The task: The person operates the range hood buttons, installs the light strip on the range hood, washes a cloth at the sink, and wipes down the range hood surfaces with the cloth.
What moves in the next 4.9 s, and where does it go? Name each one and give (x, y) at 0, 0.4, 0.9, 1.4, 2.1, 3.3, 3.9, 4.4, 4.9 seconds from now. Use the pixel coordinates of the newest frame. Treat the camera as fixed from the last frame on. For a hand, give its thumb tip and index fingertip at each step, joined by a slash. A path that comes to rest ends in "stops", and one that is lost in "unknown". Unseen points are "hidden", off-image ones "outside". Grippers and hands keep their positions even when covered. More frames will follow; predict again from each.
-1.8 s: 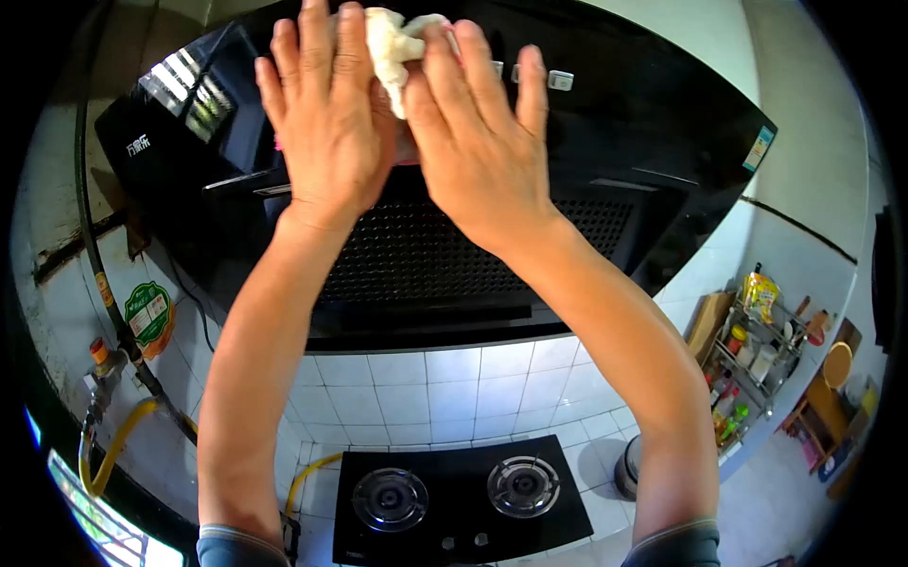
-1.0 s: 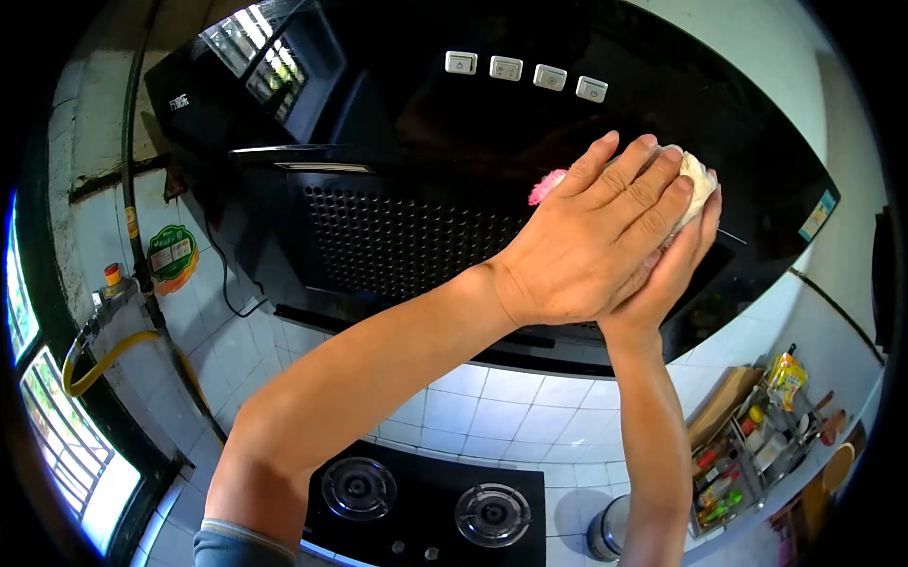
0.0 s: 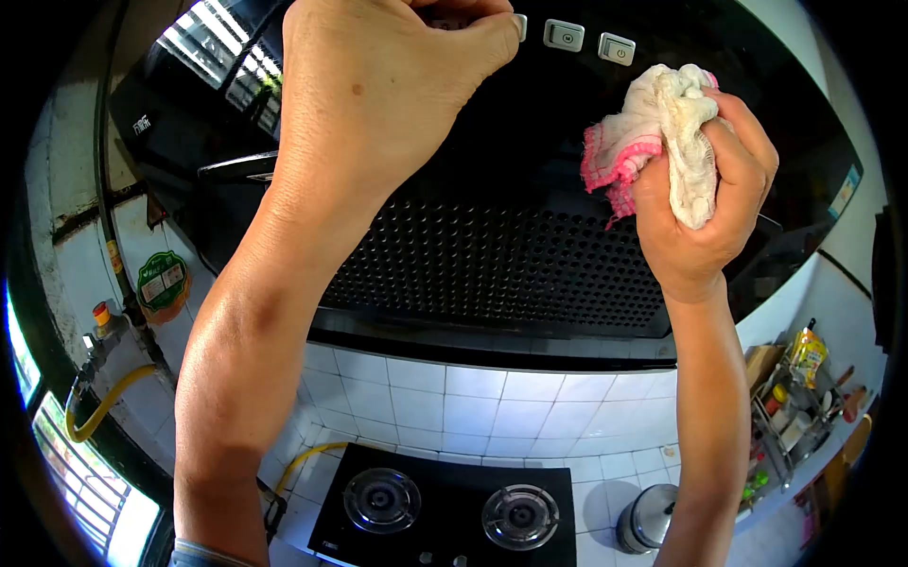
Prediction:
white cloth with pink trim: (660, 139) (659, 140) (658, 145) (661, 154) (659, 156) (685, 115) (689, 110) (687, 113) (682, 116)
left hand: (499, 13)/(499, 4) (496, 19)/(490, 14) (499, 25)/(493, 16) (513, 22)/(510, 18) (638, 50)/(620, 39) (604, 41)/(591, 20) (628, 54)/(635, 36) (595, 46)/(605, 26) (558, 41)/(558, 19)
right hand: (652, 138)/(690, 108) (652, 139)/(689, 113) (645, 149)/(685, 126) (653, 163)/(692, 142) (643, 144)/(699, 147) (645, 122)/(668, 102) (651, 103)/(662, 58) (650, 102)/(658, 62) (655, 105)/(659, 67)

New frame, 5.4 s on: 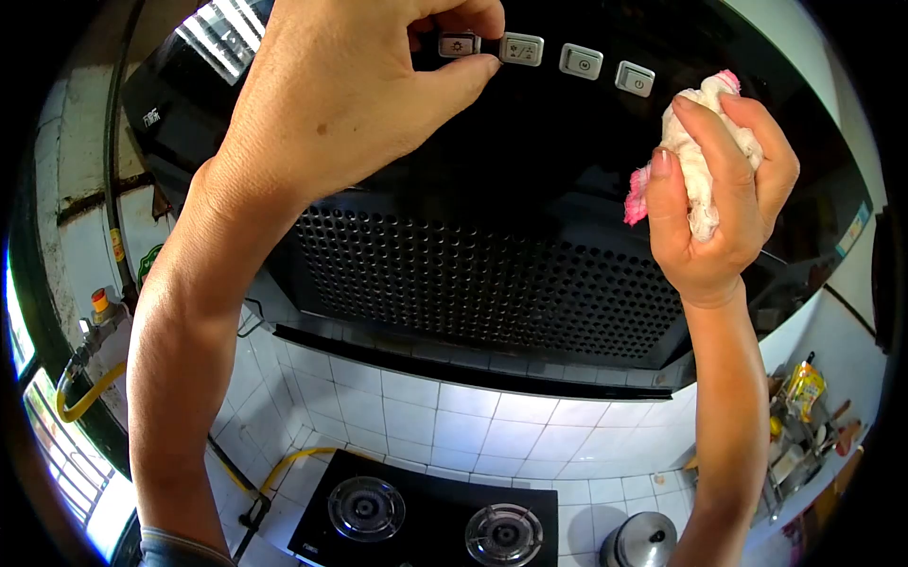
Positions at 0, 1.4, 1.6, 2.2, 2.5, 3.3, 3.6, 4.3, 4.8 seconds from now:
left hand: (479, 56)/(476, 35) (533, 14)/(521, 10) (518, 11)/(504, 13) (445, 3)/(435, 7) (457, 6)/(439, 7) (437, 37)/(435, 34) (464, 76)/(472, 50) (504, 126)/(581, 58) (502, 156)/(561, 96)

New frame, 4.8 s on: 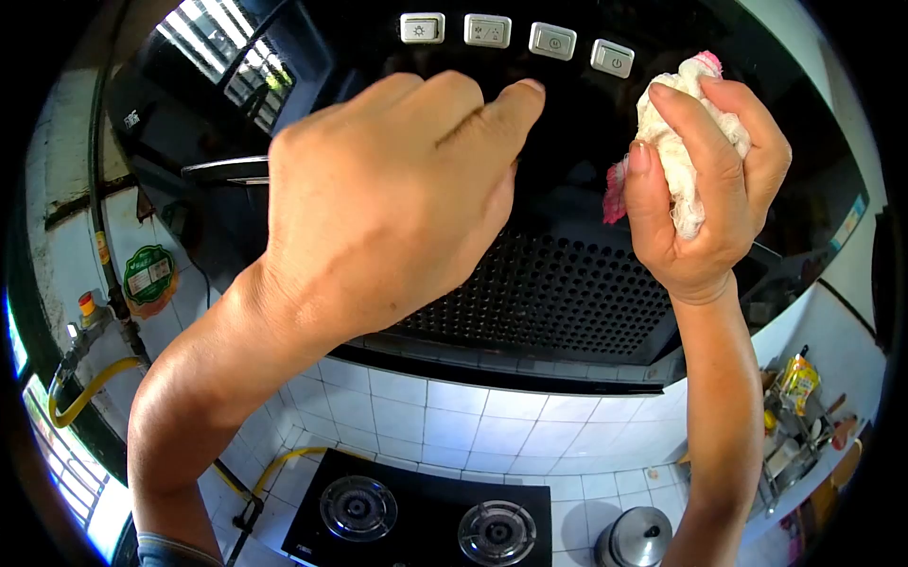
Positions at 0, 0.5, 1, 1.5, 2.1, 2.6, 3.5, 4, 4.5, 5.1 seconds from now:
white cloth with pink trim: (678, 142) (677, 143) (671, 143) (672, 137) (243, 30) (787, 168) (852, 229) (774, 63) (170, 61) (254, 129)
left hand: (473, 145)/(533, 80) (511, 135)/(561, 68) (469, 120)/(509, 59) (350, 139)/(372, 77) (220, 143)/(180, 78) (664, 19)/(719, 10) (836, 212)/(841, 199) outside (137, 141)/(133, 126) (202, 198)/(189, 180)
right hand: (644, 137)/(653, 86) (648, 138)/(655, 85) (643, 139)/(654, 89) (629, 139)/(646, 94) (176, 99)/(166, 48) (776, 218)/(818, 182) (812, 207)/(861, 198) unknown

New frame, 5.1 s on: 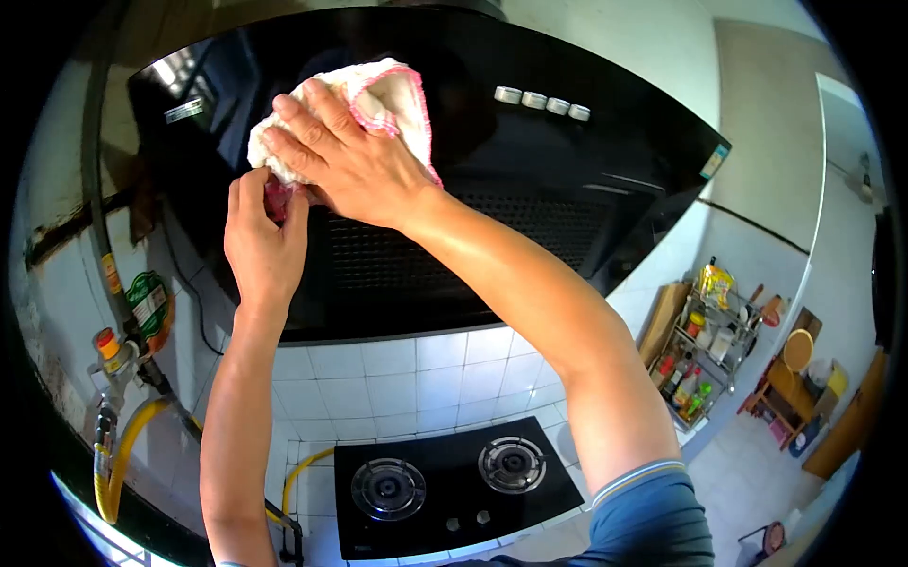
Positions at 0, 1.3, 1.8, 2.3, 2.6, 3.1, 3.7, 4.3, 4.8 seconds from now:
white cloth with pink trim: (355, 130) (605, 289) (500, 309) (305, 319) (229, 168) (264, 318) (299, 350) (344, 349) (470, 339)
left hand: (294, 188)/(273, 172) (595, 296)/(604, 286) (490, 318)/(510, 298) (290, 353)/(277, 335) (192, 238)/(179, 222) (257, 345)/(256, 339) (278, 351)/(292, 344) (322, 345)/(333, 337) (451, 347)/(457, 338)
right hand: (310, 170)/(268, 136) (570, 293)/(595, 280) (463, 311)/(500, 294) (286, 344)/(263, 325) (189, 217)/(163, 190) (244, 338)/(232, 323) (286, 362)/(276, 355) (332, 360)/(318, 350) (468, 343)/(455, 341)

